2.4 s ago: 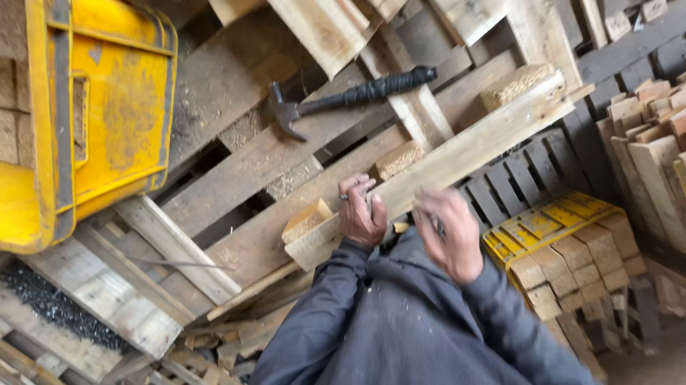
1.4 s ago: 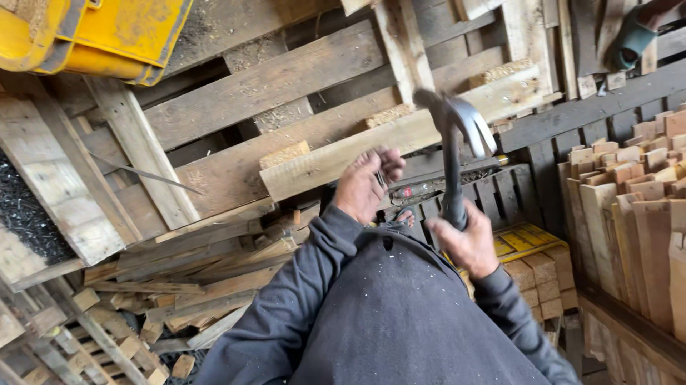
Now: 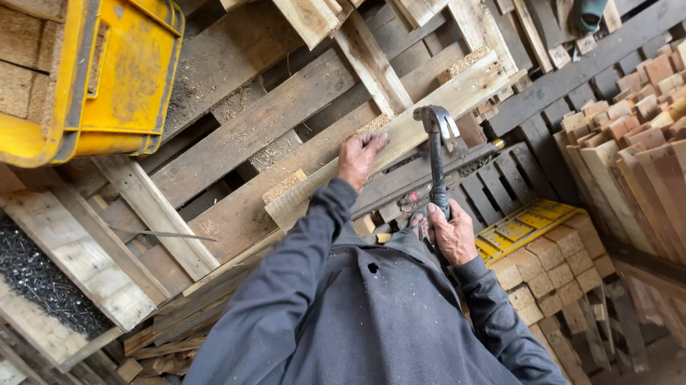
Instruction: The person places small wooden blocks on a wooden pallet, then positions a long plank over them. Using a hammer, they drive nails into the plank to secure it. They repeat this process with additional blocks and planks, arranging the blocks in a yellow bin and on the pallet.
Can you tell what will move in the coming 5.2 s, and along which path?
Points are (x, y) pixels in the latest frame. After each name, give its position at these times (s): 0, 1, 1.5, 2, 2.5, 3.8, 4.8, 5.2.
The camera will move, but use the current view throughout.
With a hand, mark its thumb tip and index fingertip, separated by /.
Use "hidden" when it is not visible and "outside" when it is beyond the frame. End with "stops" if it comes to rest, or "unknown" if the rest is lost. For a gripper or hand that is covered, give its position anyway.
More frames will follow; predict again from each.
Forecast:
claw hammer: (436, 163) (443, 166) (438, 156) (432, 169) (426, 162) (427, 185) (420, 190) (578, 215)
left hand: (386, 138)/(386, 145) (359, 128)/(360, 118) (349, 106)/(339, 86) (340, 109)/(340, 101) (359, 125)/(352, 122) (388, 150)/(387, 142) (349, 128)/(341, 131) (352, 130)/(346, 134)
right hand: (430, 206)/(431, 213) (427, 207)/(433, 211) (443, 202)/(445, 209) (436, 204)/(445, 213) (429, 201)/(434, 208) (425, 228)/(432, 231) (424, 218)/(429, 226) (462, 225)/(455, 222)

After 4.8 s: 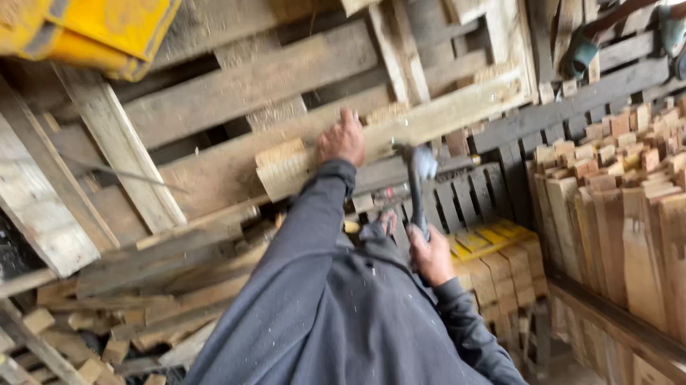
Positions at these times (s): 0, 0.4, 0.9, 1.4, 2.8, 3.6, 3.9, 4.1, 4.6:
claw hammer: (417, 190) (573, 242) (413, 135) (274, 144) (178, 134) (250, 105) (368, 171) (361, 178) (352, 192)
long pale plank with blocks: (397, 132) (395, 134) (397, 126) (386, 120) (386, 120) (386, 120) (383, 123) (397, 118) (396, 119)
bunch of nails: hidden hidden hidden hidden outside (128, 174) (255, 166) (279, 161) (282, 159)
left hand: (356, 113)/(347, 114) (359, 116)/(351, 119) (348, 113)/(346, 96) (161, 204)/(150, 199) outside (114, 167)/(136, 164) (266, 162)/(265, 160) (289, 154)/(286, 150) (289, 155)/(288, 147)
right hand: (415, 218)/(417, 227) (458, 231)/(449, 227) (411, 182)/(419, 195) (305, 184)/(315, 184) (220, 145)/(225, 128) (271, 162)/(276, 152) (365, 223)/(368, 217) (365, 228)/(372, 226) (353, 225)/(358, 232)

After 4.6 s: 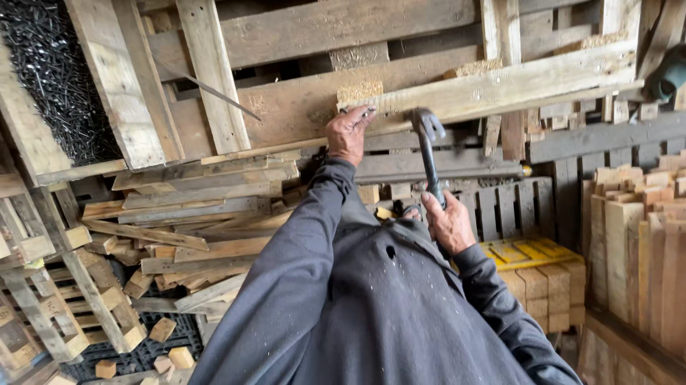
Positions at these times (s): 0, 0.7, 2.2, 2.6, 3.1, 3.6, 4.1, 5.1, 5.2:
claw hammer: (429, 160) (445, 162) (437, 153) (445, 183) (412, 170) (424, 179) (438, 168) (424, 152) (429, 149)
bunch of nails: (364, 114) hidden (343, 126) (341, 126) hidden hidden hidden hidden hidden
left hand: (372, 112)/(374, 102) (373, 129)/(363, 99) (358, 121)/(350, 118) (356, 122)/(347, 120) (348, 126)/(339, 121) (351, 126)/(337, 121) (330, 85)/(325, 97) (360, 124)/(342, 97) (337, 104)/(325, 106)
right hand: (424, 194)/(424, 204) (432, 201)/(432, 214) (430, 180)/(433, 195) (443, 214)/(443, 231) (404, 183)/(405, 195) (418, 192)/(418, 207) (434, 215)/(442, 220) (421, 193)/(428, 200) (423, 190)/(429, 196)

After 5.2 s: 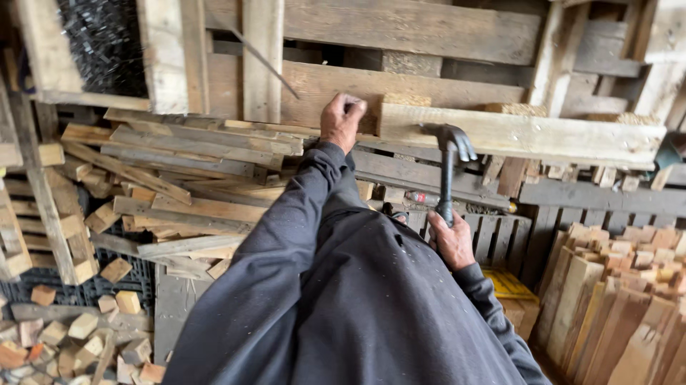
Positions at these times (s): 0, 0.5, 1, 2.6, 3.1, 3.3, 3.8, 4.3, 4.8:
claw hammer: (447, 176) (458, 174) (443, 126) (466, 171) (453, 177) (640, 182) (482, 165) (464, 176) (467, 170)
bunch of nails: hidden (368, 125) (382, 121) hidden hidden hidden hidden hidden hidden
left hand: (373, 107)/(361, 105) (382, 118)/(381, 120) (395, 121)/(390, 115) (368, 79)/(373, 90) (364, 82)/(360, 92) (365, 82)/(365, 91) (361, 78)/(361, 84) (393, 106)/(393, 98) (400, 114)/(401, 107)
right hand: (431, 213)/(434, 220) (443, 211)/(445, 221) (443, 160)/(445, 174) (474, 190)/(468, 202) (459, 195)/(458, 208) (582, 212)/(546, 196) (463, 207)/(459, 214) (448, 213)/(444, 219) (448, 208)/(443, 209)

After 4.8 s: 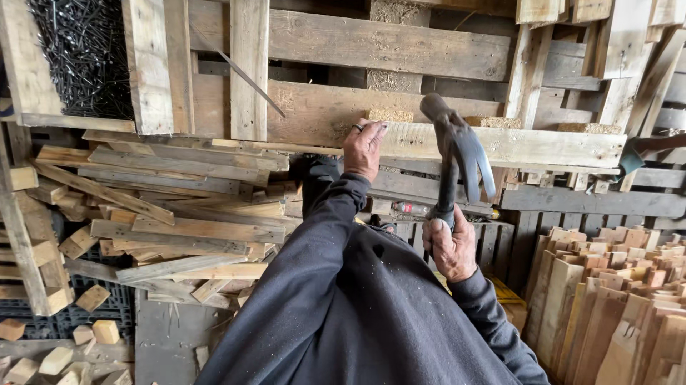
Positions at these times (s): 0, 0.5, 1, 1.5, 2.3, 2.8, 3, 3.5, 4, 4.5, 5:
claw hammer: (449, 180) (578, 238) (599, 251) (623, 238) (398, 81) (255, 35) outside outside stops
long pale plank with blocks: (498, 144) (496, 142) (496, 142) (496, 142) (496, 142) (496, 142) (496, 142) (496, 142) (495, 171) (462, 148) (445, 329)
left hand: (383, 127)/(384, 121) (345, 108)/(331, 98) (340, 116)/(339, 115) (337, 108)/(335, 100) (345, 109)/(357, 119) (81, 6)/(100, 13) outside/(81, 8) (130, 13)/(94, 11) (361, 172)/(372, 127) (325, 179)/(359, 146) outside/(457, 381)
right hand: (433, 216)/(429, 218) (470, 229)/(457, 210) (490, 228)/(468, 200) (521, 205)/(502, 174) (388, 117)/(397, 126) (278, 82)/(294, 83) (210, 44)/(217, 18) (325, 84)/(324, 76) (487, 156)/(488, 183) (411, 156)/(404, 144) (407, 325)/(400, 322)

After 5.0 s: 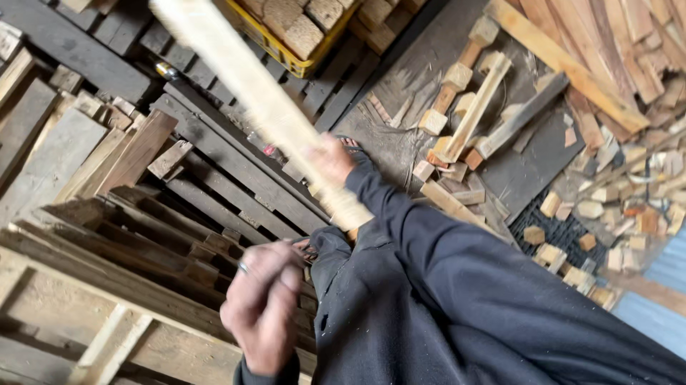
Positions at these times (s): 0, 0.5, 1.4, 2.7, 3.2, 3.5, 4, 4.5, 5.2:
long pale plank with blocks: (263, 102) (497, 113) hidden hidden hidden hidden hidden hidden hidden
left hand: (299, 289)/(284, 259) (438, 302)/(443, 276) (492, 253)/(478, 236) outside outside outside outside outside outside
right hand: (305, 151)/(311, 147) (498, 107)/(500, 110) (309, 132)/(304, 132) outside outside outside outside outside outside

